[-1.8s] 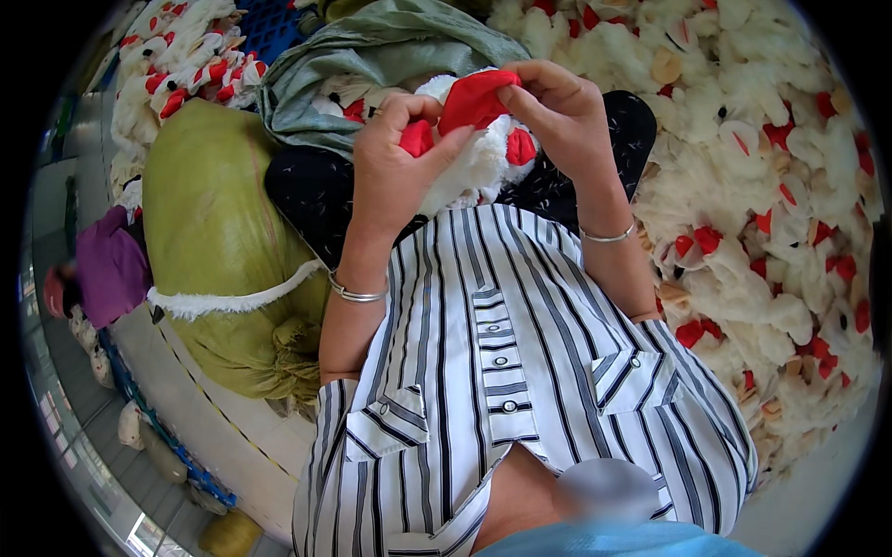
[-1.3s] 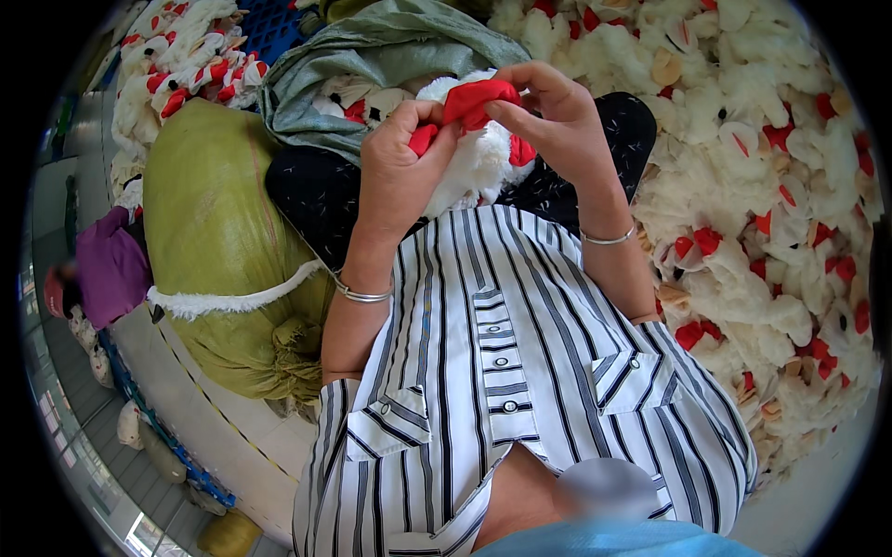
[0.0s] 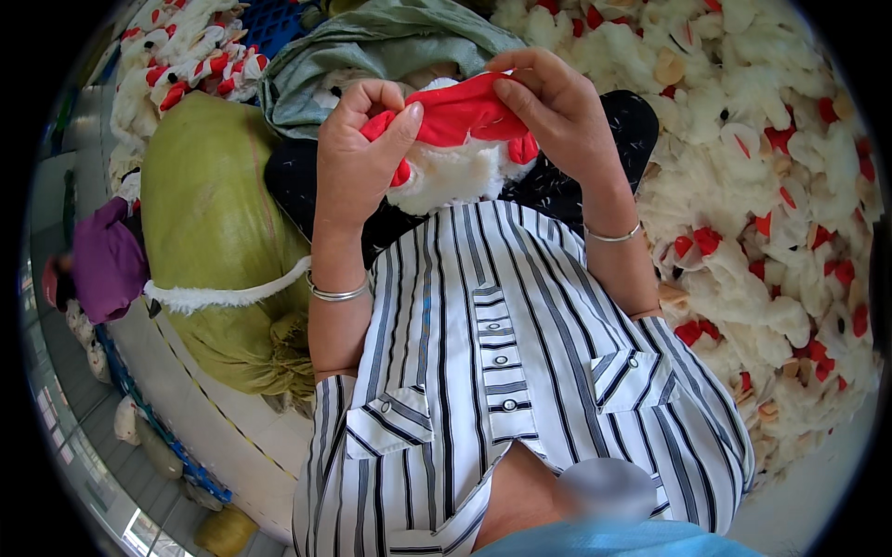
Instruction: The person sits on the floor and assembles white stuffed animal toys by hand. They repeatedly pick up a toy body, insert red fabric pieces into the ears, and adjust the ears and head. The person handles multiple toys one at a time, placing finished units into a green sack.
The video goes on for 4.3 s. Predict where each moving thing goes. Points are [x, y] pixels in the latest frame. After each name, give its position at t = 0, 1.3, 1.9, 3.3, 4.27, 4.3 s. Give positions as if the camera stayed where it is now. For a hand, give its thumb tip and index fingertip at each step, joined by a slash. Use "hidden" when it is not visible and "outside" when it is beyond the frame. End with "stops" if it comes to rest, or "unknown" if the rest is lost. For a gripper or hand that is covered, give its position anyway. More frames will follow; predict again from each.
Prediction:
left hand: [413, 111]/[403, 108] [413, 132]/[410, 106] [385, 113]/[399, 97] [424, 129]/[426, 107] [430, 135]/[425, 121] [422, 129]/[419, 113]
right hand: [497, 85]/[495, 78] [456, 122]/[468, 111] [484, 96]/[485, 96] [457, 140]/[463, 134] [489, 110]/[490, 109] [493, 104]/[496, 103]

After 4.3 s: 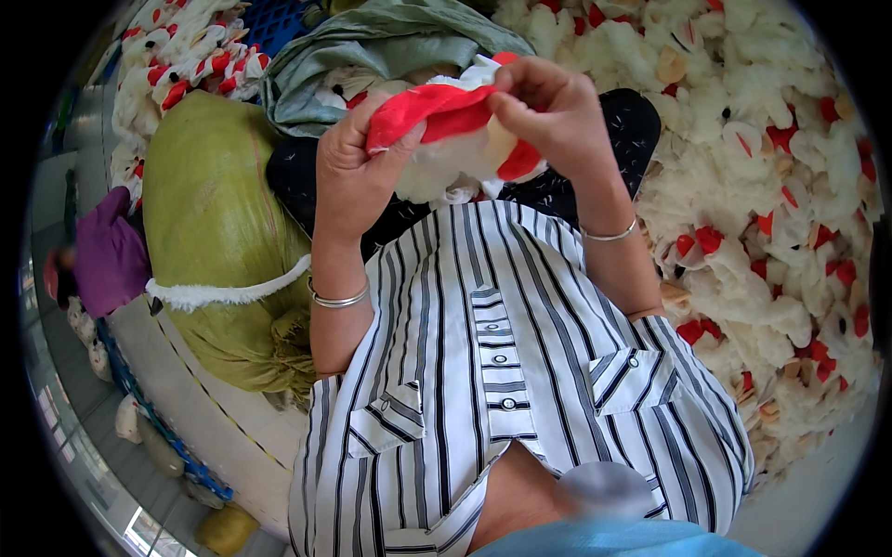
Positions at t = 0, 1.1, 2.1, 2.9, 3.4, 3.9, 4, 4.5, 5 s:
white plush lamb toy with red feet: [454, 135] [474, 146] hidden hidden hidden hidden hidden hidden hidden
white plush lamb toy with red feet: hidden hidden [440, 73] [429, 169] [445, 168] [450, 184] [425, 156] [454, 177] [463, 188]
left hand: [421, 127]/[419, 111] [261, 101]/[305, 75] [378, 115]/[385, 79] [365, 120]/[369, 104] [246, 135]/[247, 124] [261, 143]/[255, 128] [239, 152]/[237, 137] [451, 137]/[437, 94] [447, 146]/[457, 146]
right hand: [492, 101]/[495, 101] [791, 56]/[781, 26] [512, 71]/[481, 52] [478, 108]/[469, 119] [574, 43]/[556, 75] [531, 77]/[544, 102] [568, 54]/[570, 83] [462, 105]/[488, 119] [589, 35]/[581, 63]

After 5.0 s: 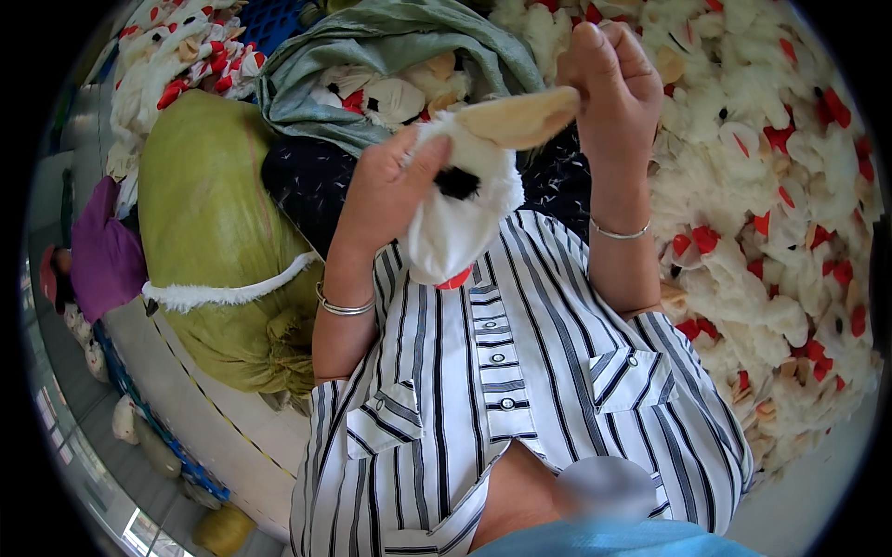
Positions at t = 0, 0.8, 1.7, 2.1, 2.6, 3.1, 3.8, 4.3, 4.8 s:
white plush lamb toy with red feet: [460, 188] [430, 189] [411, 161] [404, 153] [388, 149] [462, 124] [411, 157] [442, 114] [450, 152]
left hand: [445, 146]/[455, 145] [391, 106]/[418, 120] [387, 105]/[411, 108] [330, 100]/[354, 93] [289, 113]/[320, 96] [376, 115]/[386, 110] [373, 138]/[338, 94] [420, 143]/[383, 87] [378, 178]/[369, 143]
right hand: [589, 36]/[580, 64] [430, 164]/[428, 149] [405, 174]/[436, 164] [487, 95]/[489, 114] [459, 101]/[444, 125] [573, 80]/[527, 99] [459, 124]/[450, 109] [498, 81]/[484, 79] [514, 86]/[491, 78]

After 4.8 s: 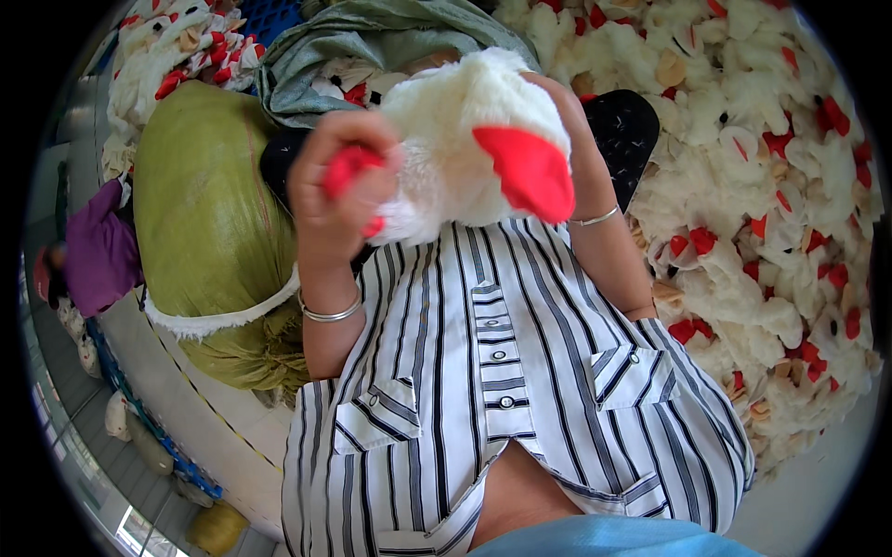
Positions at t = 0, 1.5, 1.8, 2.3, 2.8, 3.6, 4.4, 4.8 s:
white plush lamb toy with red feet: [460, 146] [461, 150] [461, 149] [462, 155] [465, 157] [462, 146] [462, 155] [469, 161]
left hand: [388, 170]/[379, 133] [451, 130]/[446, 123] [439, 126]/[445, 109] [450, 125]/[450, 109] [456, 128]/[450, 113] [412, 111]/[418, 106] [420, 110]/[422, 103] [426, 113]/[429, 103]
right hand: [525, 83]/[501, 74] [471, 116]/[475, 101] [470, 123]/[470, 104] [476, 123]/[468, 110] [484, 120]/[468, 110] [508, 98]/[505, 96] [505, 101]/[495, 103] [507, 100]/[504, 98]

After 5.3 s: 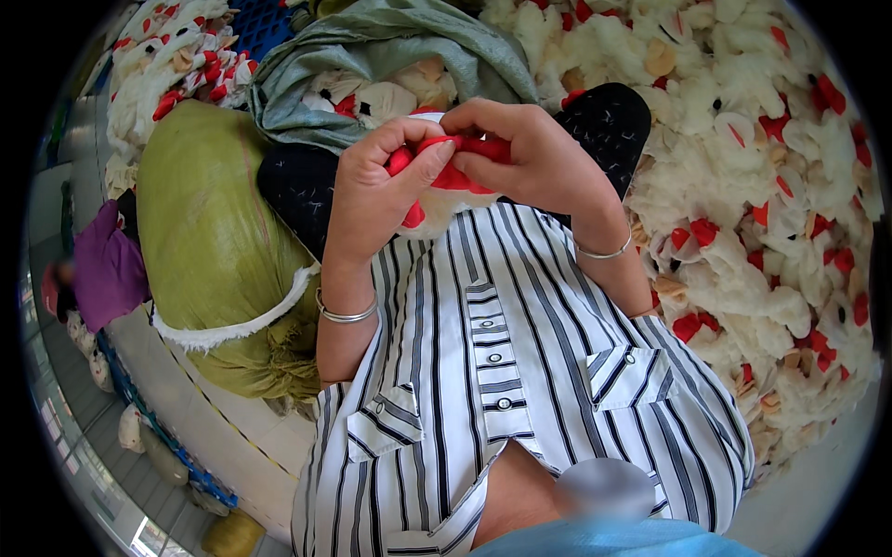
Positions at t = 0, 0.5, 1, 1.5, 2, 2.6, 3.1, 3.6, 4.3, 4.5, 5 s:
white plush lamb toy with red feet: [446, 181] [443, 174] [434, 181] [448, 171] [438, 172] [440, 184] [445, 175] [450, 175] [471, 174] [464, 172] [449, 172]
left hand: [443, 151]/[443, 145] [426, 134]/[430, 129] [411, 119]/[423, 105] [441, 131]/[434, 102] [430, 134]/[424, 128] [408, 118]/[427, 115] [433, 141]/[431, 129] [452, 163]/[445, 159] [453, 169]/[458, 145] [434, 156]/[437, 141] [402, 136]/[403, 121]
right hand: [464, 156]/[454, 137] [489, 136]/[471, 126] [432, 172]/[439, 164] [456, 141]/[460, 134] [444, 165]/[448, 138] [432, 170]/[436, 162] [458, 152]/[457, 152] [465, 149]/[462, 150] [478, 133]/[472, 134] [470, 129]/[471, 128] [459, 151]/[460, 151]

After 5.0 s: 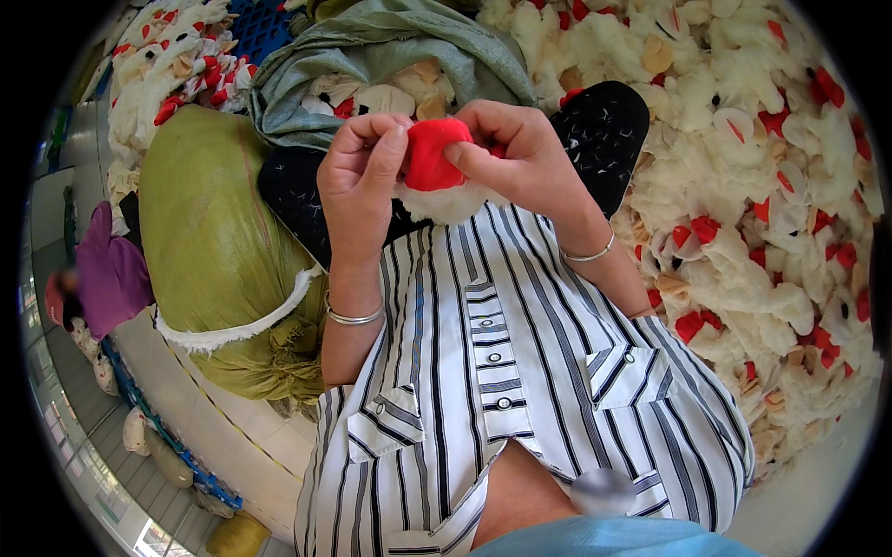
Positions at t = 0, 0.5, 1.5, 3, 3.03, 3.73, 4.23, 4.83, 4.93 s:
white plush lamb toy with red feet: [443, 173] [451, 167] [452, 169] [474, 168] [473, 166] [444, 179] [466, 165] [445, 121] [435, 117]
left hand: [396, 137]/[397, 123] [438, 146]/[432, 127] [430, 144]/[432, 131] [474, 195]/[473, 180] [466, 184]/[466, 169] [396, 128]/[389, 116] [451, 178]/[432, 131] [282, 121]/[303, 99] [299, 105]/[330, 81]
right hand: [452, 151]/[454, 151] [452, 141]/[451, 142] [447, 155]/[456, 153] [467, 115]/[472, 120] [466, 118]/[465, 122] [464, 135]/[463, 135] [514, 86]/[510, 93] [621, 46]/[613, 45] [544, 56]/[535, 60]

